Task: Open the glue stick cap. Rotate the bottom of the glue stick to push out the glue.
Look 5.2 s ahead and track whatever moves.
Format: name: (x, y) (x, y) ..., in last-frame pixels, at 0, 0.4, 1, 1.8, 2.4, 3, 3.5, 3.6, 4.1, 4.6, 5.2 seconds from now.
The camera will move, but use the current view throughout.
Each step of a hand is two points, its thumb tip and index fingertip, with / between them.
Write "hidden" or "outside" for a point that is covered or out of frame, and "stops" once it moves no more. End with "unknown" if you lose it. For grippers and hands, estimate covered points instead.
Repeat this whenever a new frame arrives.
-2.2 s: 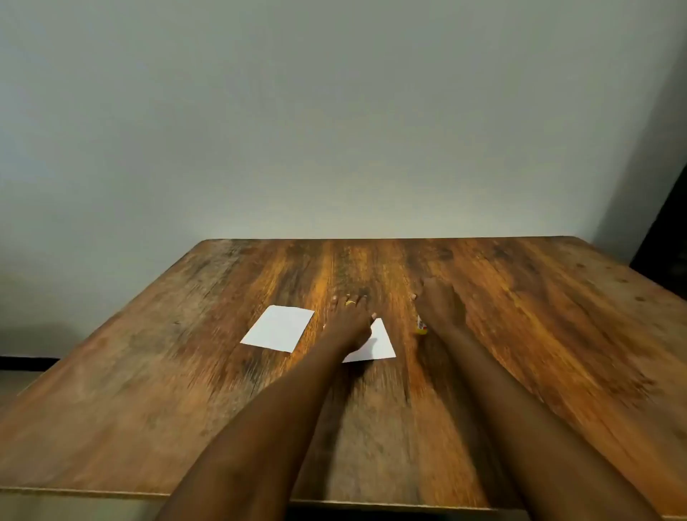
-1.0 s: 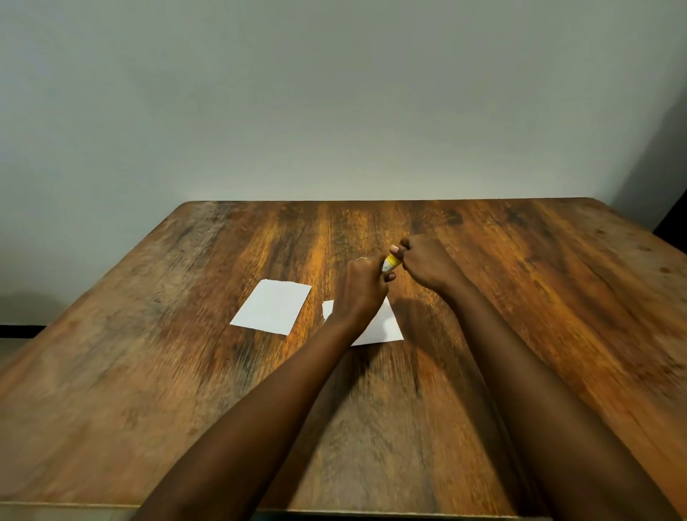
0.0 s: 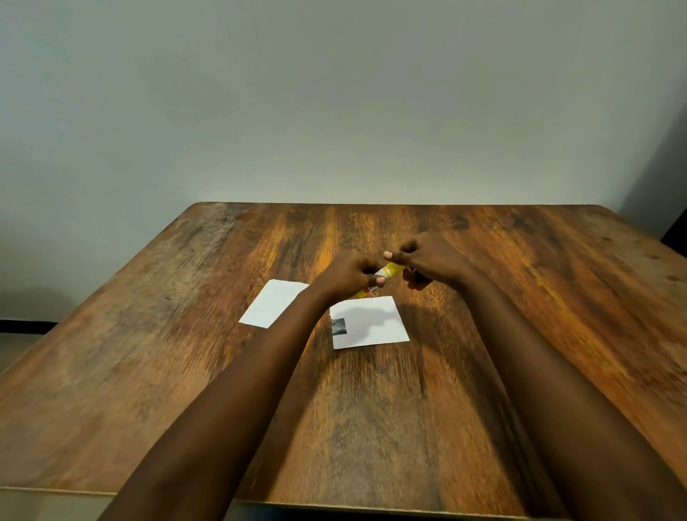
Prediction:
white and yellow glue stick: (374, 283) (373, 283) (385, 286) (395, 256) (390, 247) (389, 240) (393, 245) (393, 246) (390, 239) (387, 241) (384, 238)
yellow glue stick cap: (394, 267) (400, 253) (451, 302) (453, 305) stops
left hand: (381, 277)/(381, 275) (372, 276)/(376, 276) (391, 288)/(389, 277) (406, 252)/(397, 248) (396, 238)/(389, 239) (387, 236)/(388, 234) (390, 240)/(393, 236) (392, 243)/(392, 238) (389, 234)/(388, 228) (388, 237)/(385, 231) (385, 235)/(380, 230)
right hand: (385, 253)/(394, 267) (401, 257)/(393, 247) (447, 312)/(446, 291) (393, 276)/(401, 268) (386, 271)/(397, 266) (401, 254)/(385, 257) (401, 260)/(389, 269) (399, 259)/(390, 273) (402, 251)/(385, 262) (390, 254)/(390, 251) (395, 248)/(384, 250)

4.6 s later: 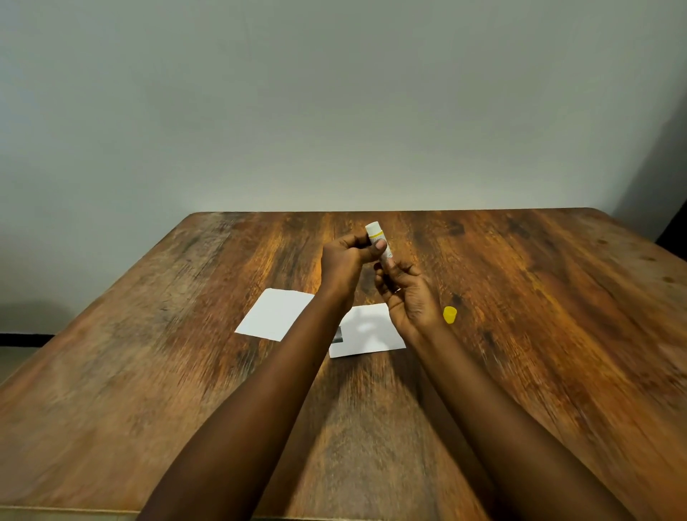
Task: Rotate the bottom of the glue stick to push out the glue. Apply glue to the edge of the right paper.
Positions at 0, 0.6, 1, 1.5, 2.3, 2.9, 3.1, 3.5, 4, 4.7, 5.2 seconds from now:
white and yellow glue stick: (381, 248) (378, 246) (383, 247) (386, 246) (379, 244) (377, 244) (378, 245) (376, 253) (378, 275) (350, 288) (344, 296)
left hand: (381, 244)/(378, 239) (378, 242)/(373, 237) (382, 243)/(380, 237) (383, 242)/(383, 236) (379, 240)/(377, 236) (378, 242)/(378, 239) (379, 243)/(376, 238) (375, 254)/(376, 249) (336, 292)/(337, 282) (333, 322)/(328, 315) (331, 322)/(329, 319)
right hand: (383, 261)/(384, 259) (388, 256)/(378, 257) (393, 257)/(379, 276) (393, 257)/(384, 278) (390, 255)/(378, 258) (388, 257)/(380, 257) (388, 262)/(378, 262) (388, 258)/(372, 257) (386, 272)/(381, 275) (346, 280)/(340, 292) (339, 290)/(343, 302)

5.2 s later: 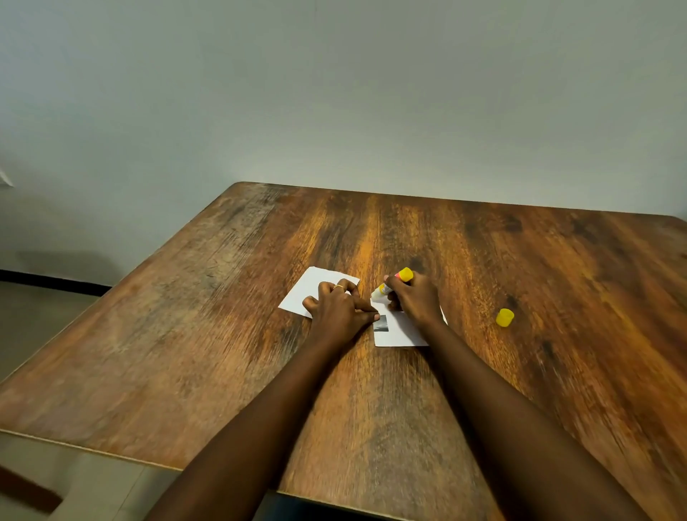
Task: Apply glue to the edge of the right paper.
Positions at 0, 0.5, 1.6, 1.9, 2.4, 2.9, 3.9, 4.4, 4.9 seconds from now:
white and yellow glue stick: (392, 284) (390, 284) (420, 286) (436, 286) (451, 286) (455, 282) (434, 274) stops
left hand: (377, 310)/(374, 305) (381, 313)/(372, 310) (379, 314)/(371, 309) (379, 315)/(372, 310) (379, 314)/(371, 310) (371, 311)/(368, 305) (414, 309)/(399, 298) stops
right hand: (388, 278)/(390, 291) (384, 279)/(390, 293) (414, 280)/(417, 291) (430, 281)/(430, 295) (447, 281)/(446, 294) (449, 275)/(447, 286) (427, 268)/(430, 284) (419, 270)/(425, 283) (422, 272)/(427, 284)

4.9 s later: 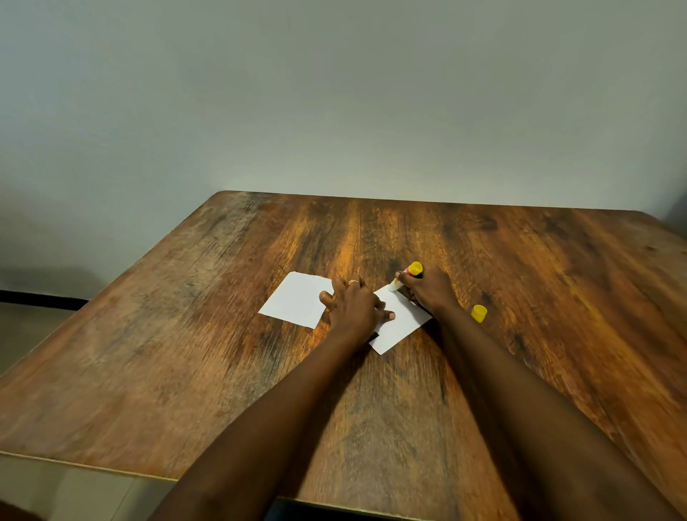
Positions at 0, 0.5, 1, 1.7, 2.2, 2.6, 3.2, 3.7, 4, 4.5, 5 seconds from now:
white and yellow glue stick: (406, 276) (419, 285) (437, 296) (443, 286) (419, 281) (411, 282) (407, 281) (414, 289) (421, 296) (433, 309) (445, 321)
right hand: (398, 273)/(403, 284) (414, 280)/(417, 292) (430, 294)/(438, 300) (436, 285)/(437, 293) (413, 276)/(415, 287) (407, 278)/(410, 290) (402, 280)/(406, 291) (409, 289)/(413, 300) (417, 295)/(422, 307) (426, 306)/(436, 320) (435, 315)/(451, 326)

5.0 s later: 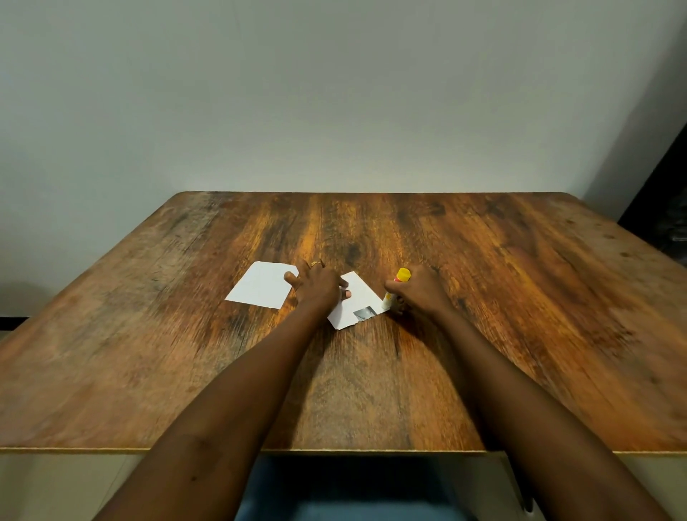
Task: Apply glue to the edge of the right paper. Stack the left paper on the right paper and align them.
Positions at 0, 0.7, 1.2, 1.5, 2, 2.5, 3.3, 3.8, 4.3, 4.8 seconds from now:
white and yellow glue stick: (396, 289) (392, 266) (384, 266) (381, 267) (383, 271) (386, 283) (391, 296) (423, 275) (455, 285) (452, 284)
left hand: (345, 290)/(341, 280) (350, 283)/(348, 278) (355, 289)/(349, 282) (354, 290)/(349, 282) (354, 290)/(349, 282) (353, 290)/(348, 283) (352, 291)/(347, 283) (355, 290)/(350, 283) (355, 282)/(352, 279) (328, 278)/(330, 273)
right hand: (388, 286)/(401, 292) (388, 265)/(391, 277) (380, 266)/(385, 276) (378, 267)/(384, 276) (380, 270)/(386, 278) (382, 283)/(386, 289) (379, 295)/(390, 299) (417, 283)/(424, 278) (446, 293)/(454, 279) (435, 289)/(464, 275)

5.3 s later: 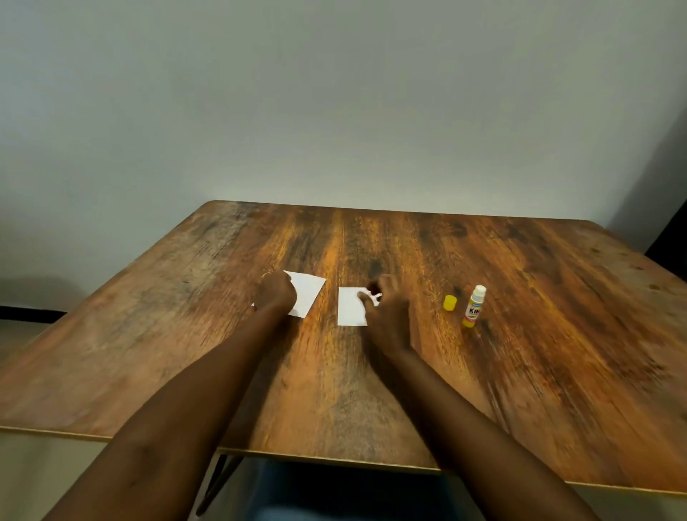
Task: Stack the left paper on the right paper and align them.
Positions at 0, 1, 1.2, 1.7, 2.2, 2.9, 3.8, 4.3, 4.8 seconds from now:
plain white paper square: (292, 293) (297, 283) (308, 271) (351, 269) (369, 292) (370, 300) stops
left hand: (285, 282)/(286, 276) (287, 289)/(274, 270) (291, 275)/(284, 258) (323, 275)/(320, 279) (336, 292)/(335, 295) (337, 298)/(334, 294) stops
right hand: (362, 291)/(365, 287) (307, 287)/(314, 268) (326, 259)/(334, 243) (377, 271)/(379, 270) (395, 294)/(399, 298) (394, 300)/(405, 306) stops

